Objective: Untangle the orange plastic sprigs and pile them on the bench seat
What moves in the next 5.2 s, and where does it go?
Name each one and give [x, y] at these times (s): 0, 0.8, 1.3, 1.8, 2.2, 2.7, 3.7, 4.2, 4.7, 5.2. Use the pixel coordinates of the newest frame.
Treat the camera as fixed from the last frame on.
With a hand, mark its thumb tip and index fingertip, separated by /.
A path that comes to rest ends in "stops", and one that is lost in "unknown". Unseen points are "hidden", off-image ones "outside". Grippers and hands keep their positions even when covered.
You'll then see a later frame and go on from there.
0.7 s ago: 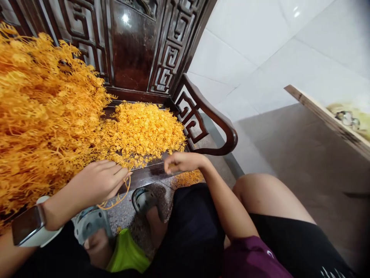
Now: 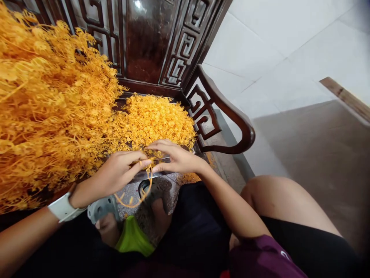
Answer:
orange plastic sprig with branching stem: [142, 184] [159, 166] [142, 168] [126, 170] [139, 168] [137, 163] [151, 164] [131, 171] [136, 167] [124, 151]
left hand: [147, 161]/[148, 164] [153, 152]/[140, 165] unknown
right hand: [153, 171]/[145, 152] [182, 126]/[193, 142] [182, 160]/[187, 157] [197, 120]/[193, 119] [161, 160]/[155, 146] [163, 155]/[167, 156] [187, 118]/[191, 128] [181, 158]/[185, 159] [169, 147]/[164, 143] [170, 140]/[174, 146]

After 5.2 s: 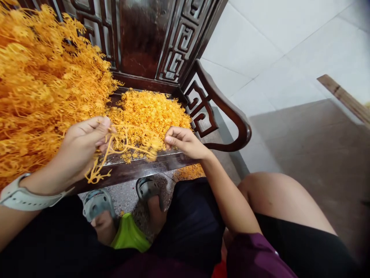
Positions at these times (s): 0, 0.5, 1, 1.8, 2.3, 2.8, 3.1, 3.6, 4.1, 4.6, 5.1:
orange plastic sprig with branching stem: [116, 151] [121, 152] [115, 151] [151, 160] [162, 156] [189, 207] [175, 195] [156, 192] [183, 202] [181, 193] [166, 170]
small orange plastic floret: hidden hidden hidden hidden [179, 111] [184, 110] [195, 93] [228, 76] [202, 79] [188, 88] [181, 88]
left hand: [113, 124]/[105, 137] [126, 133]/[115, 146] [114, 128]/[109, 137] [140, 149]/[129, 165] [154, 152]/[139, 164] [205, 193]/[173, 194] [175, 179]/[155, 181] [152, 177]/[142, 181] [185, 175]/[167, 184] [187, 167]/[169, 177] [163, 149]/[157, 156]
right hand: [165, 139]/[169, 144] [153, 151]/[149, 139] [164, 144]/[167, 141] [180, 117]/[182, 120] [176, 109]/[178, 110] [186, 93]/[183, 101] [194, 87]/[195, 86] [225, 75]/[224, 72] [201, 62]/[205, 87] [186, 86]/[188, 88] [186, 88]/[185, 96]

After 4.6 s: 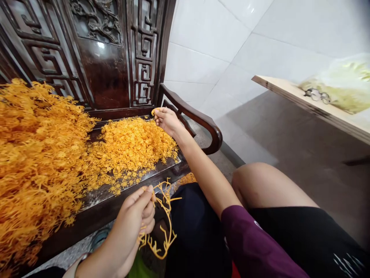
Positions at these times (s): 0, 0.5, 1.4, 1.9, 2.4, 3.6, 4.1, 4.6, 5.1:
orange plastic sprig with branching stem: [163, 216] [144, 196] [107, 176] [83, 184] [120, 181] [156, 142] [162, 168] [151, 189] [155, 195]
left hand: [160, 188]/[153, 202] [138, 176]/[133, 185] [102, 159]/[105, 165] [87, 169]/[84, 170] [116, 170]/[116, 160] [136, 164]/[141, 168] [144, 171]/[147, 178] unknown
right hand: [155, 111]/[156, 113] [155, 113]/[155, 120] [149, 142]/[150, 139] [188, 117]/[189, 121] [178, 121]/[180, 123] [165, 134]/[165, 145] [153, 143]/[157, 156] [132, 171]/[144, 176] [144, 159]/[150, 166]

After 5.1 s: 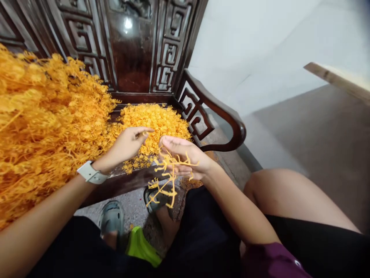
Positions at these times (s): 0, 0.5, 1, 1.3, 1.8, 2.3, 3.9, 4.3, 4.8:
orange plastic sprig with branching stem: [168, 174] [217, 106] [207, 108] [176, 139] [137, 272] [156, 201] [171, 187] [211, 176] [214, 178]
left hand: [151, 137]/[154, 131] [174, 141]/[174, 129] [161, 131]/[158, 141] [153, 129]/[149, 140] [129, 113]/[132, 115] [155, 126]/[163, 125] [166, 165]/[155, 161] unknown
right hand: [161, 138]/[165, 147] [218, 93]/[206, 113] [209, 94]/[197, 112] [177, 111]/[177, 119] [120, 258]/[103, 266] [138, 234]/[134, 232] [165, 167]/[170, 174] [224, 159]/[216, 166] [221, 172]/[217, 174]

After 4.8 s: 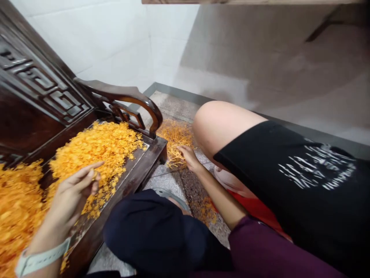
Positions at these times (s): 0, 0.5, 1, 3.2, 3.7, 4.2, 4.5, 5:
orange plastic sprig with branching stem: [176, 157] [180, 148] hidden hidden hidden hidden hidden hidden
left hand: [100, 175]/[102, 166] [86, 156]/[88, 151] [72, 144]/[69, 128] unknown
right hand: [176, 149]/[178, 151] [180, 144]/[181, 140] [146, 216]/[140, 214] outside outside outside outside [55, 169]/[17, 186]

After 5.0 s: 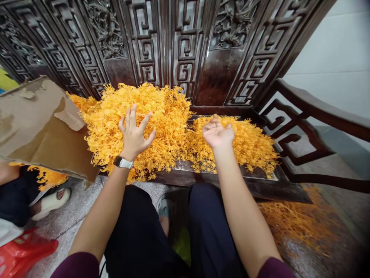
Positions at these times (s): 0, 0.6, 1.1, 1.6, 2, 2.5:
orange plastic sprig with florets: hidden [182, 117] [176, 137] [185, 135] [200, 75] [155, 24]
left hand: [154, 132]/[152, 115] [154, 132]/[154, 119] [155, 124]/[156, 119] [131, 93]/[130, 99] [120, 93]/[119, 98] [148, 103]/[133, 83]
right hand: [228, 123]/[216, 116] [177, 110]/[179, 116] [174, 133]/[173, 139] [180, 130]/[180, 136] [200, 66]/[201, 67] [155, 0]/[162, 9]

